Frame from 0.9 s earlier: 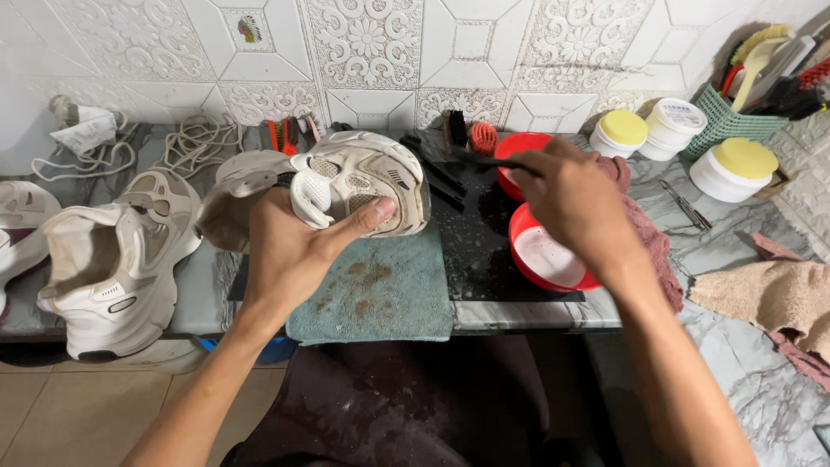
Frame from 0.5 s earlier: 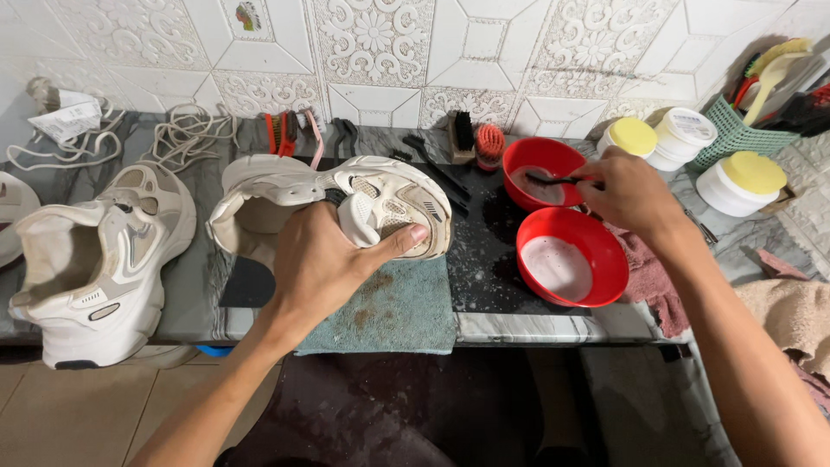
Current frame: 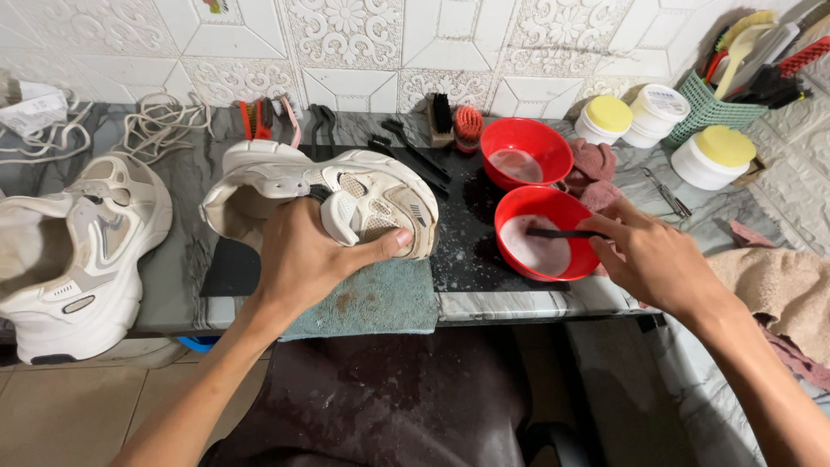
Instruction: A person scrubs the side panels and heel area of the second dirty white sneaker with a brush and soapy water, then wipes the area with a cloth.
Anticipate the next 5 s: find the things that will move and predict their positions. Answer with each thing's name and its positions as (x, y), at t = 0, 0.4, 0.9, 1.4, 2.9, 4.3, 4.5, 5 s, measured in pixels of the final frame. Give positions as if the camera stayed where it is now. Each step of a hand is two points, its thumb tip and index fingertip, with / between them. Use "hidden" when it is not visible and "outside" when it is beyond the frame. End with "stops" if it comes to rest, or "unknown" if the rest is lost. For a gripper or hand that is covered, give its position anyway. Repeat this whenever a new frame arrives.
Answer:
dirty white sneaker: (324, 198) (346, 212) (348, 216) (347, 209) (340, 214) (331, 223) (341, 233) (350, 226)
small black scrub brush: (571, 233) (541, 249) (481, 280) (474, 280) (491, 243) (555, 242) (564, 234) (480, 284)
left hand: (403, 235)/(331, 250) (427, 274)/(366, 230) (427, 292)/(381, 225) (416, 291)/(367, 205) (413, 286)/(374, 219) (408, 261)/(360, 263) (426, 259)/(344, 260) (434, 264)/(360, 249)
right hand: (602, 243)/(582, 223) (557, 256)/(566, 239) (479, 287)/(514, 260) (480, 291)/(507, 257) (498, 271)/(521, 259) (560, 240)/(566, 228) (571, 238)/(576, 230) (487, 281)/(500, 268)

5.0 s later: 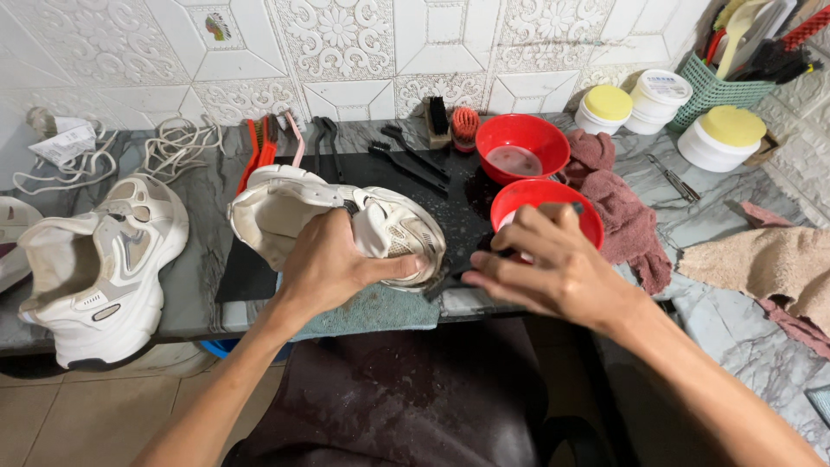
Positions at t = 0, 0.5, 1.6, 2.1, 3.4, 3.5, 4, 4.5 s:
dirty white sneaker: (340, 226) (332, 221) (315, 223) (328, 225) (247, 196) (244, 194) (245, 192) (275, 211)
small black scrub brush: (462, 272) (467, 244) (545, 226) (441, 242) (334, 117) (330, 126) stops
curved black long-handled brush: (410, 170) (410, 170) (410, 170) (410, 170) (410, 170) (410, 170) (358, 147) (525, 190)
left hand: (422, 257)/(352, 247) (417, 259)/(357, 255) (380, 213)/(331, 223) (395, 225)/(347, 231) (265, 176)/(253, 181) (269, 169)/(257, 174) (314, 166)/(287, 192) (358, 212)/(272, 236)
right hand: (470, 269)/(481, 256) (471, 268)/(480, 248) (562, 216)/(565, 213) (463, 246)/(463, 238) (352, 142)/(359, 149) (343, 139)/(354, 144) (396, 160)/(399, 163) (556, 186)/(558, 187)

